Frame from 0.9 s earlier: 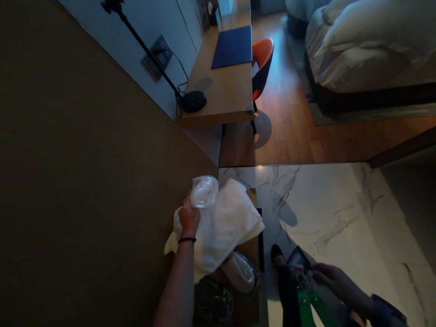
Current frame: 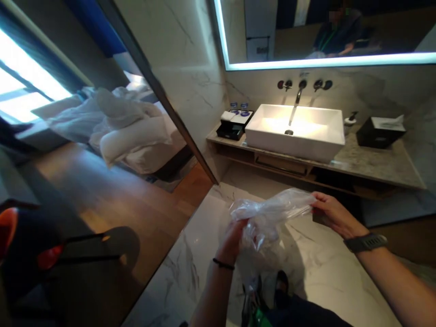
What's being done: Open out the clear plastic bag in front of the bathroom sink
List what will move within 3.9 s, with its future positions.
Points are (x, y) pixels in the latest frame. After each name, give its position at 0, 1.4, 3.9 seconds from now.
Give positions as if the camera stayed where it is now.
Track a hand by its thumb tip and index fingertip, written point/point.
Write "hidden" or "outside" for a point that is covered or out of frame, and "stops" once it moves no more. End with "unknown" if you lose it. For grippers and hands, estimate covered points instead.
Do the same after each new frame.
large clear plastic bag: (258, 232) (263, 154) (273, 168)
crumpled clear plastic bag: (290, 204) hidden (331, 184)
left hand: (254, 219)/(253, 219) (254, 140)/(261, 141) (252, 148)/(251, 142)

